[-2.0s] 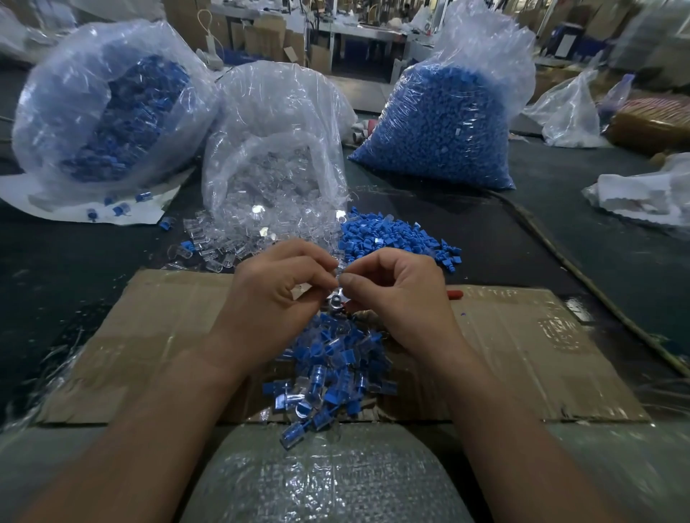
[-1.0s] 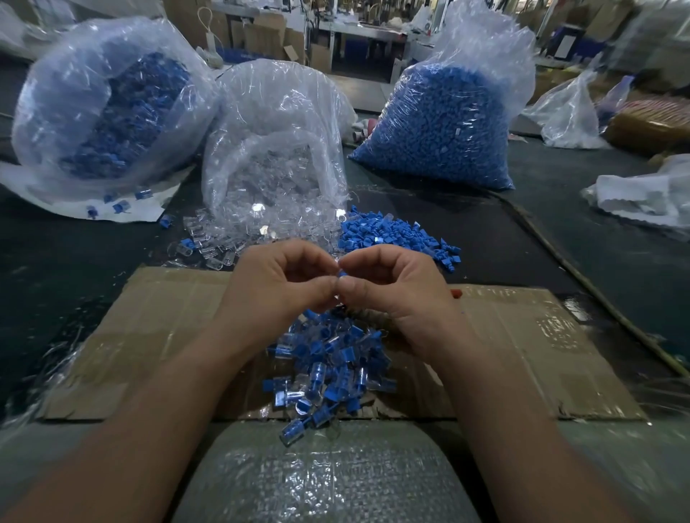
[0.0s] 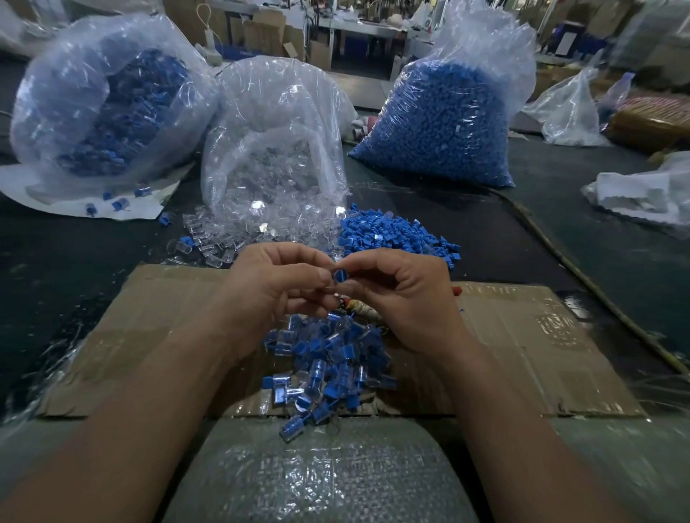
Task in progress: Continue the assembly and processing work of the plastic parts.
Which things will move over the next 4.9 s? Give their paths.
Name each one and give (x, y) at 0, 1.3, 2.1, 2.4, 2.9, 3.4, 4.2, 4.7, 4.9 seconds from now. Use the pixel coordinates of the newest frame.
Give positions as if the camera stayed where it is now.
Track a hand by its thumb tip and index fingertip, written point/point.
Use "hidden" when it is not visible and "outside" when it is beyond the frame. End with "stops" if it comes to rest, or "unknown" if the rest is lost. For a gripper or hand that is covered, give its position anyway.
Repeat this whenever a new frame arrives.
pliers with yellow and red handles: (383, 305) (380, 301) (376, 273) (376, 275) (374, 277) (379, 293) (384, 301) stops
small blue plastic insert: (340, 276) (317, 257) (313, 246) (314, 248) (312, 247) (331, 267) hidden hidden hidden
small clear plastic housing: (334, 278) (317, 263) (315, 253) (316, 254) (315, 254) (327, 272) hidden hidden hidden
left hand: (332, 284)/(340, 276) (311, 263)/(313, 257) (305, 249)/(308, 245) (307, 251)/(310, 246) (303, 250)/(308, 249) (322, 270)/(324, 261) (289, 261)/(292, 249) (297, 269)/(294, 243) (299, 271)/(301, 259)
right hand: (336, 287)/(330, 254) (384, 321)/(379, 293) (365, 290)/(369, 271) (367, 293)/(368, 280) (365, 294)/(367, 284) (371, 314)/(369, 282) (372, 329)/(371, 269) (385, 292)/(388, 263) (408, 264)/(408, 252)

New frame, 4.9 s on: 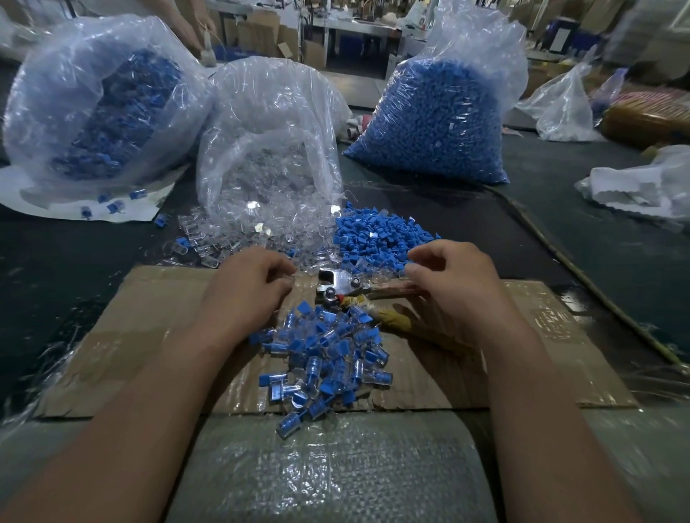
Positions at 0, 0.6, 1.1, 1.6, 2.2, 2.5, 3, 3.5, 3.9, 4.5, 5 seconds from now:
pliers with yellow and red handles: (381, 303) (381, 303) (381, 303) (381, 303) (381, 303) (381, 303) (381, 303) (381, 303) (381, 303) (376, 298) (372, 262)
small blue plastic insert: hidden hidden (412, 264) (345, 257) (331, 262) (329, 264) (335, 267) (330, 271) (309, 254) (307, 255) (300, 245)
small clear plastic housing: hidden (297, 257) (307, 259) (317, 263) (326, 263) (324, 265) (330, 269) (326, 273) (311, 262) (310, 262) (302, 252)
left hand: (292, 270)/(295, 259) (290, 254)/(305, 246) (301, 256)/(305, 251) (311, 267)/(315, 259) (322, 267)/(330, 259) (325, 270)/(328, 264) (326, 272)/(334, 267) (328, 278)/(326, 271) (303, 260)/(305, 257) (303, 261)/(304, 255) (293, 249)/(296, 245)
right hand: (401, 262)/(402, 250) (421, 261)/(413, 247) (411, 259)/(408, 260) (344, 257)/(346, 256) (320, 267)/(326, 253) (323, 278)/(321, 249) (331, 274)/(331, 237) (326, 280)/(323, 251) (379, 289)/(379, 261) (378, 320)/(375, 296) (372, 293)/(371, 262)

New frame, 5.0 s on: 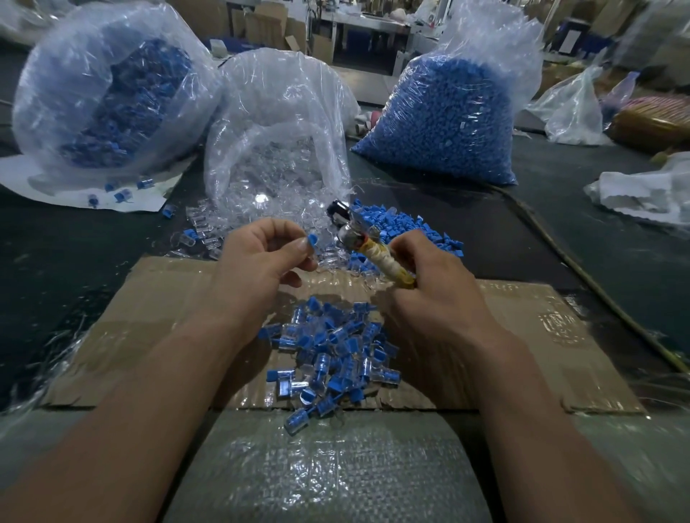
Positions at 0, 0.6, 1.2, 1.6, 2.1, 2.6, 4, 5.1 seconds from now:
pliers with yellow and red handles: (386, 259) (378, 273) (376, 274) (387, 270) (388, 287) (390, 294) (395, 304) (395, 304)
small clear plastic housing: hidden hidden hidden hidden hidden hidden (304, 249) (330, 253)
left hand: (305, 243)/(309, 239) (307, 242)/(313, 239) (303, 242)/(310, 240) (303, 241)/(307, 236) (346, 296)/(347, 296) (279, 257)/(304, 239) (293, 243)/(305, 239) (331, 270)/(331, 247)
right hand: (383, 290)/(383, 259) (376, 301)/(370, 273) (379, 298)/(365, 275) (381, 291)/(374, 261) (400, 311)/(380, 267) (372, 326)/(377, 263) (437, 249)/(434, 251) (421, 255)/(412, 247)

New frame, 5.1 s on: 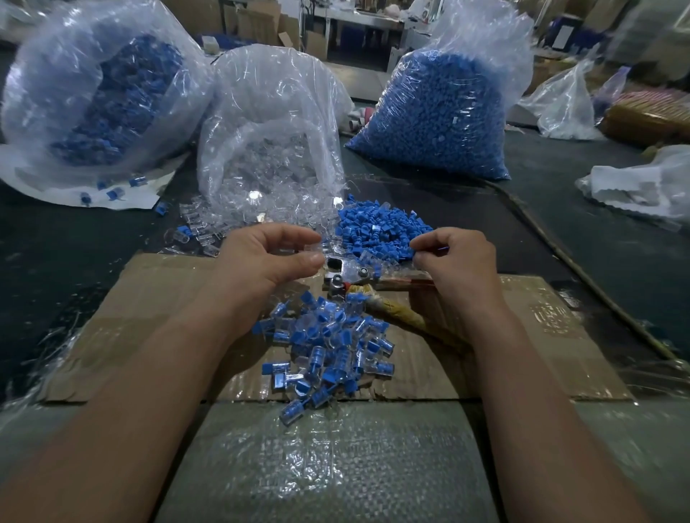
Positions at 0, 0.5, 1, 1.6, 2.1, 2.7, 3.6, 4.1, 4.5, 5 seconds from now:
pliers with yellow and red handles: (388, 295) (388, 295) (388, 295) (388, 295) (388, 295) (388, 295) (386, 291) (388, 281) (388, 251) (376, 258)
small blue plastic insert: (415, 252) (341, 252) (339, 256) (336, 259) (337, 263) (334, 264) (325, 257) (318, 252) (316, 244) (310, 233)
small clear plastic housing: (322, 248) (327, 257) (331, 261) (330, 262) (333, 266) (334, 271) (325, 265) (320, 260) (318, 252) (315, 240)
left hand: (323, 265)/(323, 243) (330, 273)/(332, 254) (340, 279)/(342, 258) (339, 273)/(335, 264) (331, 275)/(332, 264) (330, 270)/(329, 263) (323, 263)/(322, 257) (315, 259)/(311, 254) (310, 248)/(311, 246) (305, 237)/(309, 234)
right hand: (413, 250)/(405, 241) (340, 257)/(345, 249) (330, 261)/(339, 252) (322, 271)/(325, 250) (331, 272)/(329, 235) (338, 266)/(342, 238) (384, 309)/(390, 293) (408, 298)/(396, 289) (383, 267)/(385, 249) (368, 274)/(368, 249)

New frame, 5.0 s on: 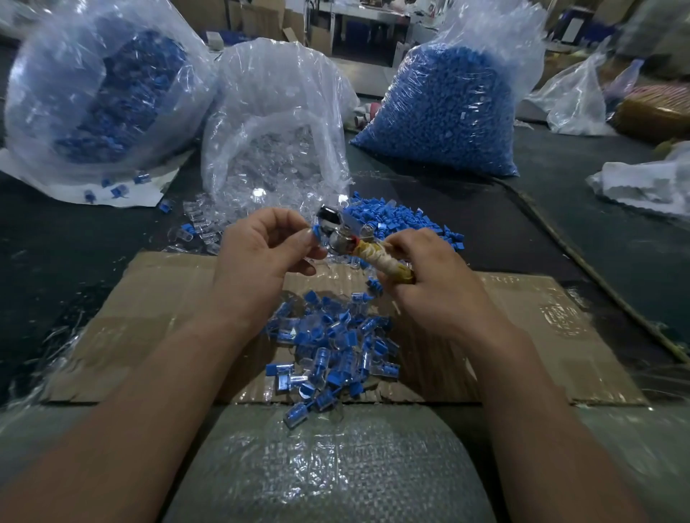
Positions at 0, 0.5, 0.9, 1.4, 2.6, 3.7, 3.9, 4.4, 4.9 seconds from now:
pliers with yellow and red handles: (383, 257) (382, 263) (379, 262) (382, 284) (391, 289) stops
small blue plastic insert: (316, 231) (318, 233) (313, 233) (338, 256) hidden hidden hidden hidden hidden
small clear plastic housing: (320, 238) (322, 241) (318, 241) (331, 261) hidden hidden hidden hidden hidden
left hand: (311, 235)/(314, 232) (314, 238)/(318, 234) (309, 237)/(313, 233) (327, 259)/(333, 253) (289, 253)/(287, 228) (309, 241)/(320, 230) (308, 240)/(319, 229) (313, 242)/(322, 232) (314, 243)/(323, 232)
right hand: (374, 273)/(374, 248) (374, 276)/(377, 267) (371, 281)/(370, 267) (381, 297)/(373, 276) (379, 279)/(386, 257) (431, 240)/(428, 229) (425, 250)/(422, 226) (425, 263)/(402, 235) (417, 248)/(410, 232)

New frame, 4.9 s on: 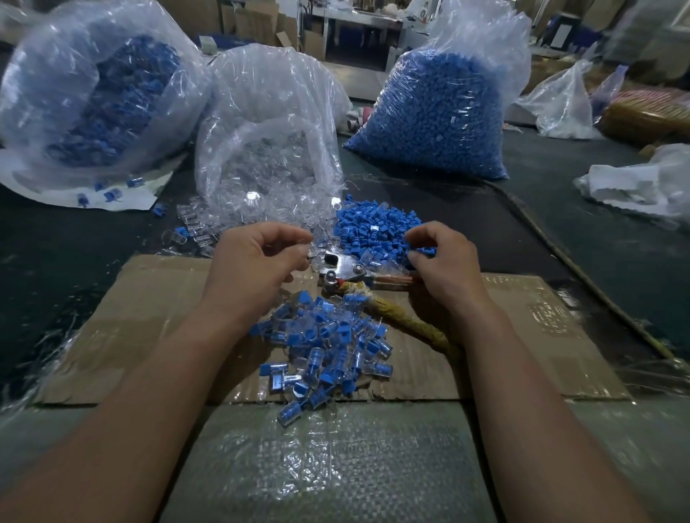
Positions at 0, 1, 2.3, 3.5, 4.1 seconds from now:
pliers with yellow and red handles: (383, 294) (383, 294) (383, 294) (384, 295) (385, 273)
small blue plastic insert: (414, 250) (337, 253) (340, 264) (316, 243) (311, 241)
small clear plastic housing: (313, 247) (326, 254) (335, 266) (317, 251) (313, 248)
left hand: (307, 245)/(316, 234) (320, 254)/(323, 246) (336, 270)/(341, 263) (309, 250)/(311, 246) (304, 244)/(306, 240)
right hand: (409, 249)/(401, 234) (337, 264)/(328, 245) (331, 278)/(329, 243) (382, 331)/(382, 272) (395, 287)/(389, 269)

